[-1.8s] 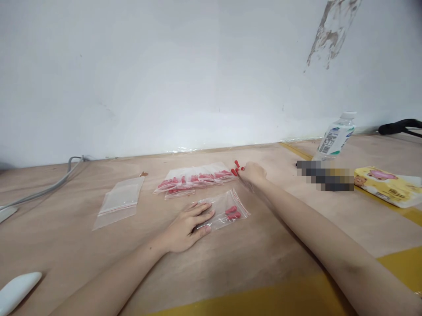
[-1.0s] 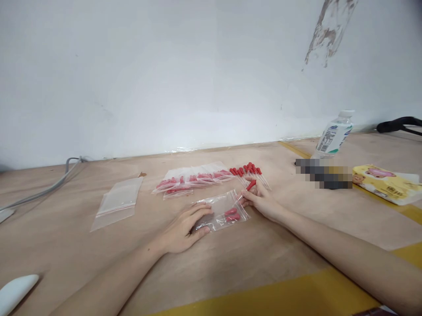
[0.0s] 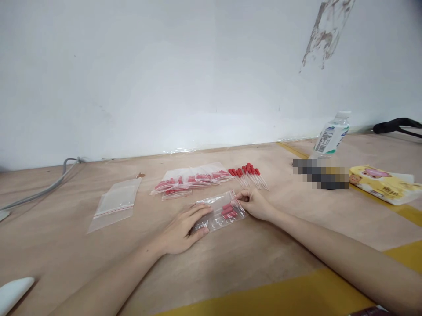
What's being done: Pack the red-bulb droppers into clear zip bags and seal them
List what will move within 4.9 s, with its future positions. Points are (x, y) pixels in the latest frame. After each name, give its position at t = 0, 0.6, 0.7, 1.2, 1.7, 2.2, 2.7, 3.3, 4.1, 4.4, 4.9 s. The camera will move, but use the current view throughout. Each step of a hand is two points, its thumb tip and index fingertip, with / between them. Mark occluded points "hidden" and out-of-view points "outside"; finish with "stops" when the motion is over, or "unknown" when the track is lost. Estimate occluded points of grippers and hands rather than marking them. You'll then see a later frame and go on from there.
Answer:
red-bulb dropper: hidden hidden (246, 177) (250, 182) (246, 191) (230, 206) (224, 209) (221, 212) (221, 212) (221, 212) hidden
red-bulb dropper: hidden hidden hidden hidden hidden hidden hidden (248, 177) (250, 184) (248, 190) (235, 204)
right hand: (231, 203)/(233, 207) (245, 170)/(250, 167) (245, 170)/(250, 164) (247, 179)/(255, 164) (244, 188)/(246, 181) (239, 203)/(240, 201) (233, 203)/(233, 205) (247, 176)/(247, 178) (248, 179)/(254, 171) (245, 186)/(250, 179) (241, 205)/(239, 203)

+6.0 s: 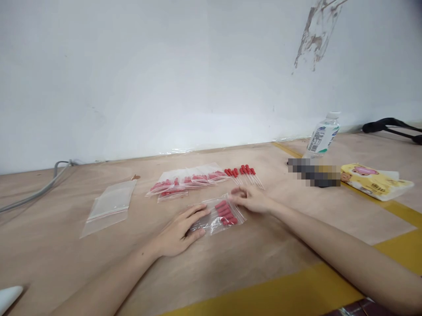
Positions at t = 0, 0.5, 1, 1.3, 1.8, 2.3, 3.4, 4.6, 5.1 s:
clear zip bag: (217, 214) (228, 177) (208, 172) stops
clear zip bag: (113, 201) (113, 201) (108, 202) (114, 200) (116, 183) (206, 228) (205, 219) stops
red-bulb dropper: hidden hidden hidden hidden hidden (244, 179) (238, 194) (234, 196) (225, 218)
left hand: (203, 230)/(212, 211) (194, 210)/(195, 198) (137, 190)/(131, 187) (133, 197)/(120, 199) (124, 188)/(127, 193) (187, 212)/(204, 209) (210, 228)/(215, 210) (209, 230)/(212, 207) (210, 230)/(212, 206)
right hand: (229, 197)/(231, 198) (243, 171)/(240, 171) (217, 173)/(218, 169) (210, 173)/(211, 171) unknown

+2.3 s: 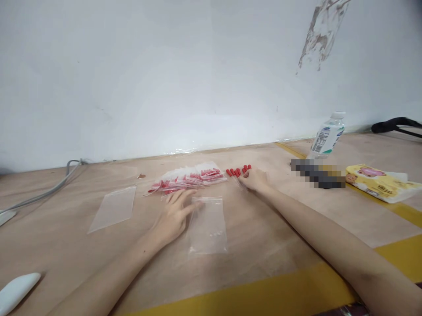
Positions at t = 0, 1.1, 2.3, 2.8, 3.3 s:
clear zip bag: (208, 226) (208, 217) stops
red-bulb dropper: (247, 179) (240, 194) (236, 196) (227, 217) (218, 217)
left hand: (190, 211)/(207, 208) (213, 226)/(217, 210) (211, 229)/(214, 206) (212, 229)/(215, 205) (200, 230)/(206, 212)
right hand: (241, 177)/(244, 183) (236, 200)/(243, 180) (238, 194)/(240, 190) (232, 221)/(232, 216) (227, 218)/(227, 218)

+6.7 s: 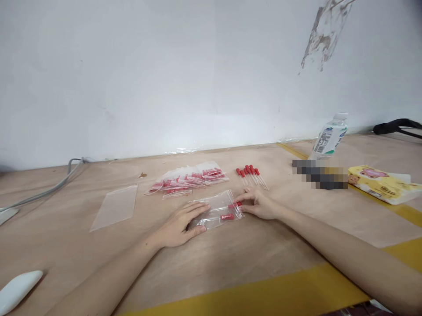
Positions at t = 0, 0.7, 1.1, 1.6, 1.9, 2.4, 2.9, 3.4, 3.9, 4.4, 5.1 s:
red-bulb dropper: (230, 207) (218, 215) (218, 215) (218, 215) (218, 215) hidden hidden hidden hidden hidden hidden
red-bulb dropper: (242, 179) (242, 179) (240, 178) (242, 177) (240, 189) (224, 208) (219, 211) (219, 211) (219, 211) hidden hidden
red-bulb dropper: hidden hidden hidden hidden hidden (246, 179) (245, 179) (239, 175) (242, 192) (232, 201) (218, 208)
left hand: (205, 228)/(212, 207) (205, 227)/(210, 207) (205, 228)/(202, 220) (205, 228)/(209, 207) (205, 228)/(209, 206) (205, 228)/(210, 206) (205, 229)/(212, 209) (205, 229)/(212, 209) unknown
right hand: (237, 209)/(233, 205) (237, 199)/(235, 201) (238, 176)/(242, 180) (239, 175)/(243, 168) (238, 187)/(242, 178) (233, 206)/(230, 206) (243, 180)/(243, 181) (237, 171)/(239, 174) (243, 185)/(247, 180) (237, 202)/(236, 196) (246, 179)/(247, 180)

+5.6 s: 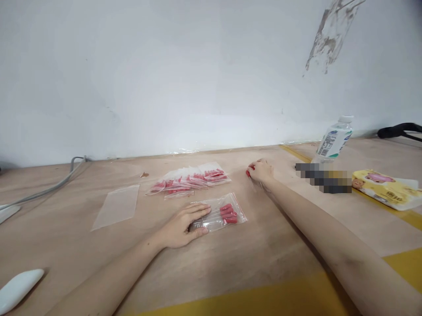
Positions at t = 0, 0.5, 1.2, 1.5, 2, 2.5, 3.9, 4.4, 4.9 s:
clear zip bag: (220, 212) (220, 212) (219, 212) (218, 212) (216, 213) (218, 211) (219, 171) stops
clear zip bag: (117, 206) (117, 206) (117, 206) (117, 206) (117, 206) (117, 206) hidden (163, 171) (213, 218)
red-bulb dropper: (253, 171) (253, 174) (231, 197) (221, 205) hidden hidden hidden hidden hidden
right hand: (249, 168)/(248, 169) (257, 158)/(259, 162) (238, 195)/(239, 194) (229, 200)/(229, 200) (224, 197)/(227, 200) (229, 211)/(242, 210) (228, 170)/(229, 173) (250, 173)/(254, 177) (246, 175)/(248, 179)

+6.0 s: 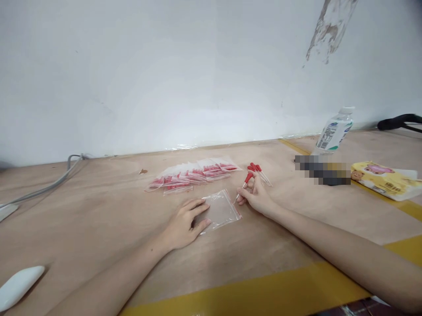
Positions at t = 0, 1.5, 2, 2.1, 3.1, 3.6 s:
red-bulb dropper: (243, 187) (219, 217) (224, 218) stops
red-bulb dropper: hidden hidden (261, 176) (261, 176) (241, 190) (227, 210)
left hand: (209, 220)/(211, 205) (203, 228)/(212, 213) (206, 229)/(217, 217) (206, 227)/(217, 217) (207, 230)/(217, 211) (208, 230)/(217, 208)
right hand: (236, 189)/(245, 172) (231, 213)/(229, 215) (255, 174)/(260, 175) (255, 173)/(259, 176) (241, 187)/(246, 180) (236, 208)/(237, 204)

